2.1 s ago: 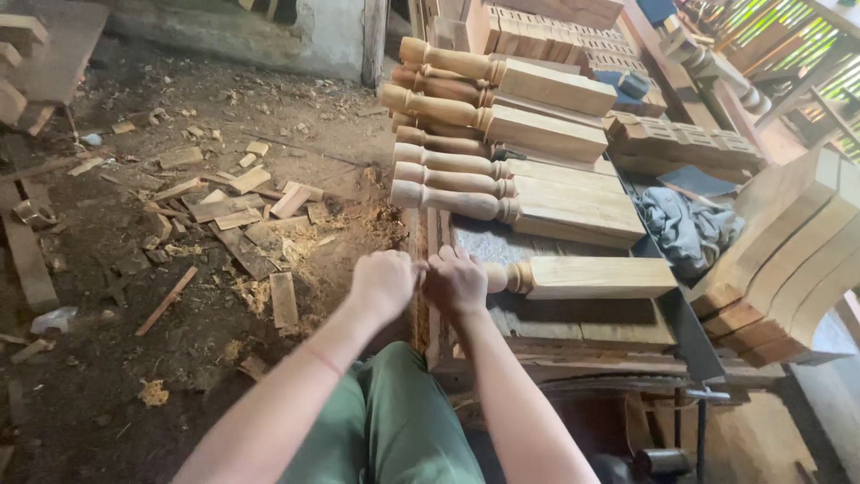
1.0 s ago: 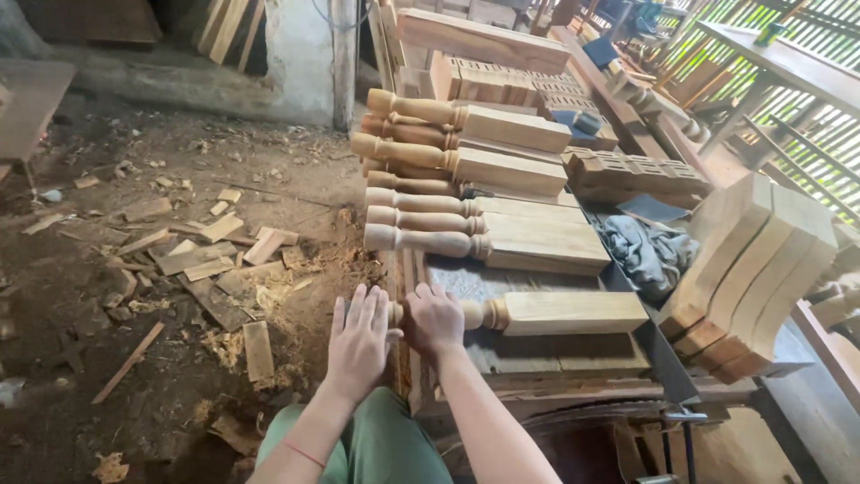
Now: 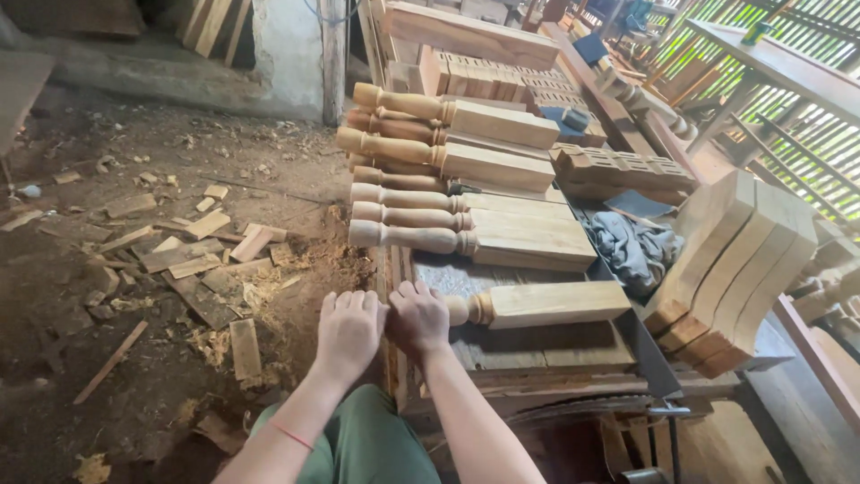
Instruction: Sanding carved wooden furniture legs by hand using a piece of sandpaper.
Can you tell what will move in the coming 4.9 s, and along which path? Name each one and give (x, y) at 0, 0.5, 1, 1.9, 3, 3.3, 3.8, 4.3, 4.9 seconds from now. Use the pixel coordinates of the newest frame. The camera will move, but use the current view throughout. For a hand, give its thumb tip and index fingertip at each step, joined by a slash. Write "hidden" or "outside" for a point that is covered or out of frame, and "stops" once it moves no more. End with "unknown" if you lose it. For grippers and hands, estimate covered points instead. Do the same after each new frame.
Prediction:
carved wooden furniture leg: (484, 308) (489, 314) (496, 331) (489, 328) (490, 318) stops
left hand: (385, 305)/(371, 306) (372, 298)/(361, 314) (396, 303)/(376, 322) (398, 318)/(376, 325) (369, 306)/(364, 323) (369, 323)/(351, 294) (383, 334)/(367, 299) (367, 317)/(366, 285) (354, 313)/(349, 284)
right hand: (389, 306)/(396, 303) (409, 323)/(403, 312) (409, 334)/(417, 318) (410, 320)/(413, 324) (404, 335)/(420, 319) (405, 332)/(424, 321) (407, 327)/(422, 315) (422, 305)/(423, 313) (415, 310)/(417, 314)

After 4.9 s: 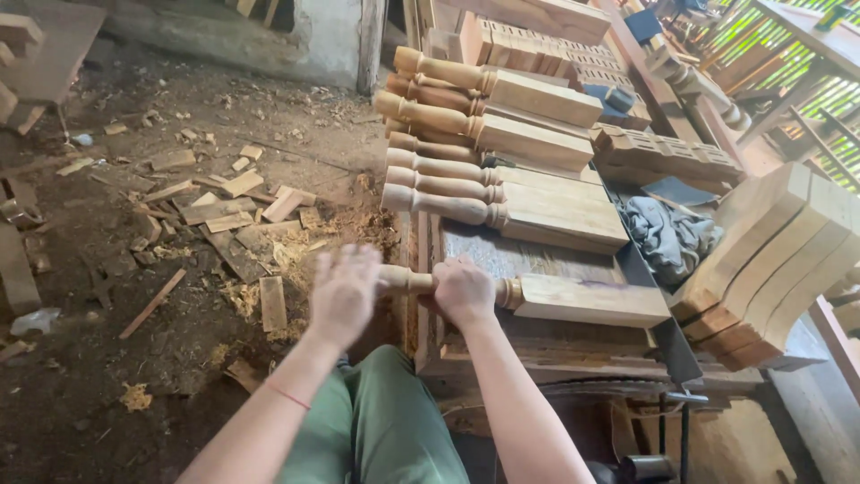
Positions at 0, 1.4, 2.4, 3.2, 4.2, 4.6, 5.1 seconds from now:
folded piece of gray sandpaper: hidden (518, 382) (423, 326) (416, 314) (438, 316) (419, 304) (439, 353)
left hand: (381, 274)/(378, 246) (416, 300)/(401, 289) (412, 345)/(404, 313) (390, 293)/(391, 303) (388, 290)/(388, 309) (383, 291)/(387, 303) (386, 287)/(382, 304)
right hand: (440, 276)/(442, 281) (510, 390)/(521, 386) (427, 333)/(415, 320) (414, 327)/(418, 295) (429, 327)/(426, 308) (415, 326)/(426, 299) (443, 379)/(441, 353)

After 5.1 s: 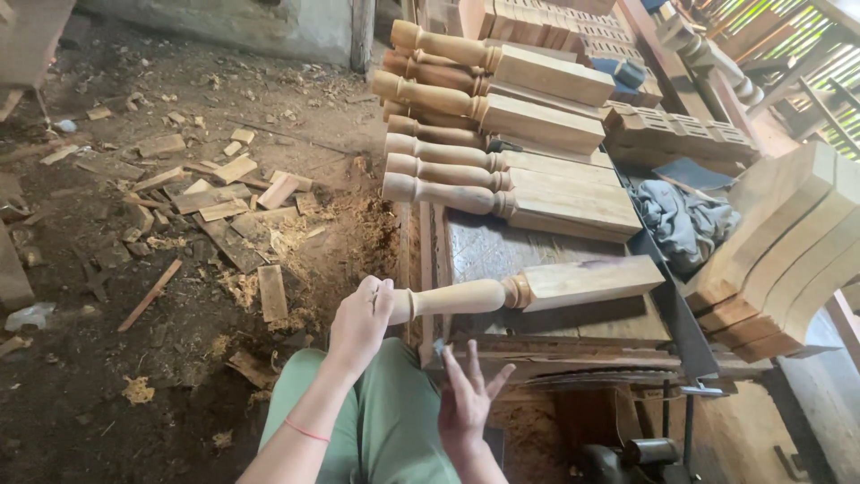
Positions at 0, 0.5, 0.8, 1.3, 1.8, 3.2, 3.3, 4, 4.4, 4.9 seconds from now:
folded piece of gray sandpaper: (443, 354) (432, 302) (483, 292) (453, 323) (470, 322) (514, 299) (515, 294) (451, 320) (452, 324) (508, 290)
left hand: (387, 286)/(383, 303) (386, 293)/(391, 306) (413, 320)/(403, 307) (423, 356)/(412, 320) (435, 367)/(414, 323) (444, 370)/(430, 341) (449, 357)/(435, 322) (421, 370)/(427, 311) (423, 371)/(428, 316) (434, 369)/(427, 317)
right hand: (448, 380)/(446, 353) (416, 333)/(416, 304) (481, 312)/(479, 299) (451, 342)/(443, 332) (474, 336)/(463, 326) (519, 316)/(516, 300) (506, 314)/(509, 299) (462, 342)/(449, 327) (469, 339)/(452, 326) (515, 295)/(507, 286)

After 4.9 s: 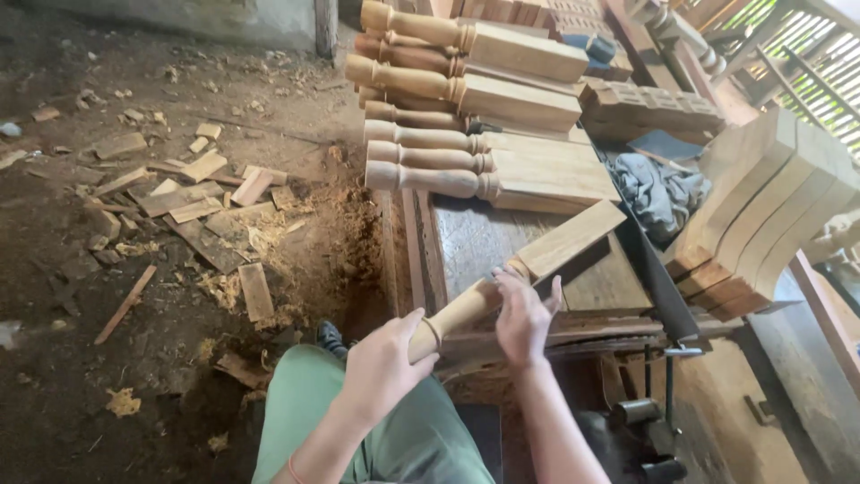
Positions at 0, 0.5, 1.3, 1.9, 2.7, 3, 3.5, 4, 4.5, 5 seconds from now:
carved wooden furniture leg: (511, 276) (500, 288) (493, 283) (485, 290) (486, 290) (489, 291) (487, 294) (482, 284) stops
folded piece of gray sandpaper: (497, 278) (575, 295) (522, 338) (484, 286) (482, 296) (479, 296) (479, 298) (478, 291) (483, 280) (507, 339)
left hand: (429, 362)/(419, 311) (387, 339)/(390, 314) (483, 294)/(467, 276) (466, 292)/(459, 285) (462, 315)/(436, 284) (468, 314)/(443, 282) (466, 302)/(441, 285) (454, 295)/(444, 286) (451, 291)/(443, 285) (471, 313)/(443, 308)
right hand: (504, 283)/(496, 275) (576, 305)/(579, 292) (540, 335)/(545, 321) (482, 295)/(486, 284) (490, 317)/(487, 298) (490, 317)/(487, 296) (494, 309)/(488, 288) (501, 292)/(483, 274) (496, 281)/(485, 264) (507, 347)/(506, 331)

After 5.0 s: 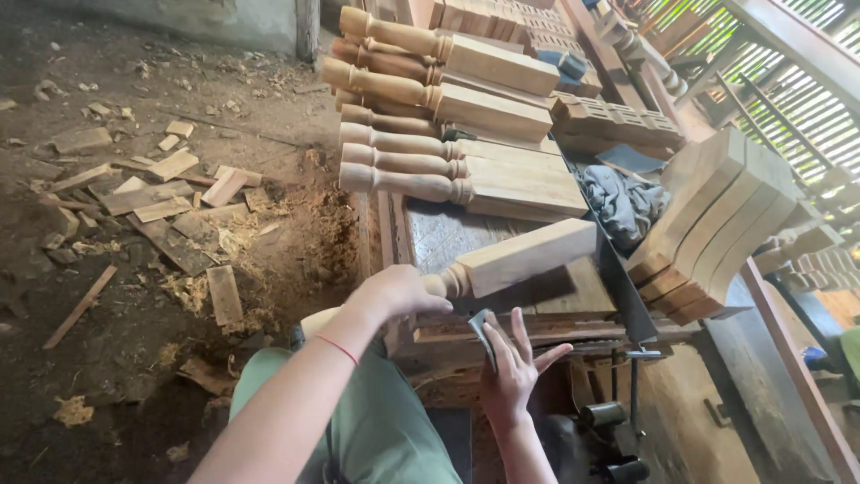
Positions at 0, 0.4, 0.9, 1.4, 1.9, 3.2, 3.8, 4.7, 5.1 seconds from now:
folded piece of gray sandpaper: (484, 335) (438, 288) (443, 272) (438, 253) (442, 274) (469, 284) (469, 274) (442, 287) (443, 287)
left hand: (448, 310)/(421, 305) (407, 319)/(399, 285) (411, 275)/(412, 269) (415, 274)/(414, 271) (413, 271)/(413, 270) (408, 281)/(409, 274) (409, 273)/(413, 270) (409, 295)/(407, 273) (415, 287)/(413, 281)
right hand: (484, 343)/(483, 327) (451, 302)/(439, 282) (461, 270)/(447, 256) (460, 257)/(449, 244) (461, 272)/(452, 261) (471, 281)/(466, 266) (467, 280)/(466, 260) (459, 293)/(447, 274) (460, 290)/(446, 273)

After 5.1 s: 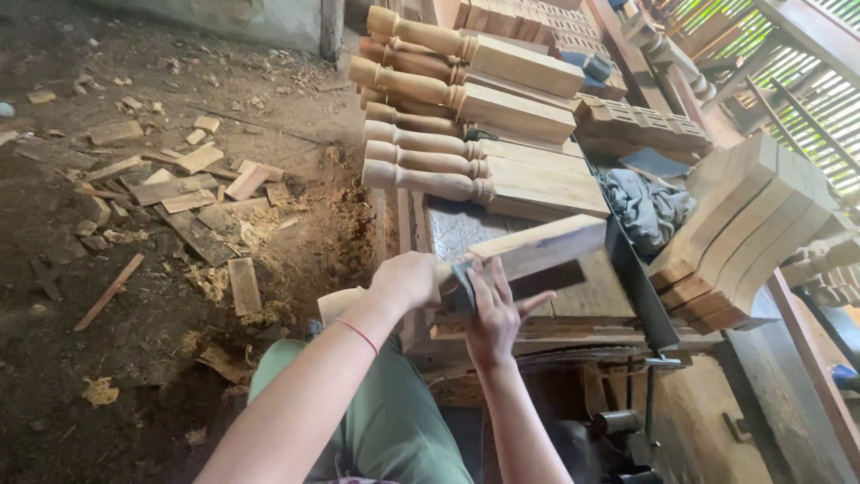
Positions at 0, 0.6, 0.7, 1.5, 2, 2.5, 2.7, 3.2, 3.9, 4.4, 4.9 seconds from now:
carved wooden furniture leg: (464, 270) (469, 269) (471, 276) (471, 277) (471, 281) (470, 279) (469, 278) (470, 287) (472, 284) (469, 281) (465, 279)
folded piece of gray sandpaper: (461, 285) (449, 268) (450, 270) (485, 305) (474, 293) (455, 270) (472, 278) (474, 297) (469, 291) (470, 283) (479, 310)
left hand: (432, 284)/(430, 278) (429, 275)/(427, 271) (432, 273)/(427, 271) (439, 294)/(436, 278) (430, 298)/(430, 275) (434, 278)/(432, 274) (433, 285)/(434, 279) (430, 307)/(433, 285) (431, 287)/(430, 278) (429, 290)/(428, 277) (408, 279)/(418, 260)
right hand: (478, 288)/(464, 271) (453, 262)/(455, 244) (456, 258)/(460, 243) (483, 311)/(485, 303) (470, 293)/(478, 280) (460, 268)/(462, 242) (476, 284)/(476, 271) (476, 303)/(477, 289) (482, 292)/(473, 272) (482, 281)/(473, 263) (486, 323)/(480, 298)

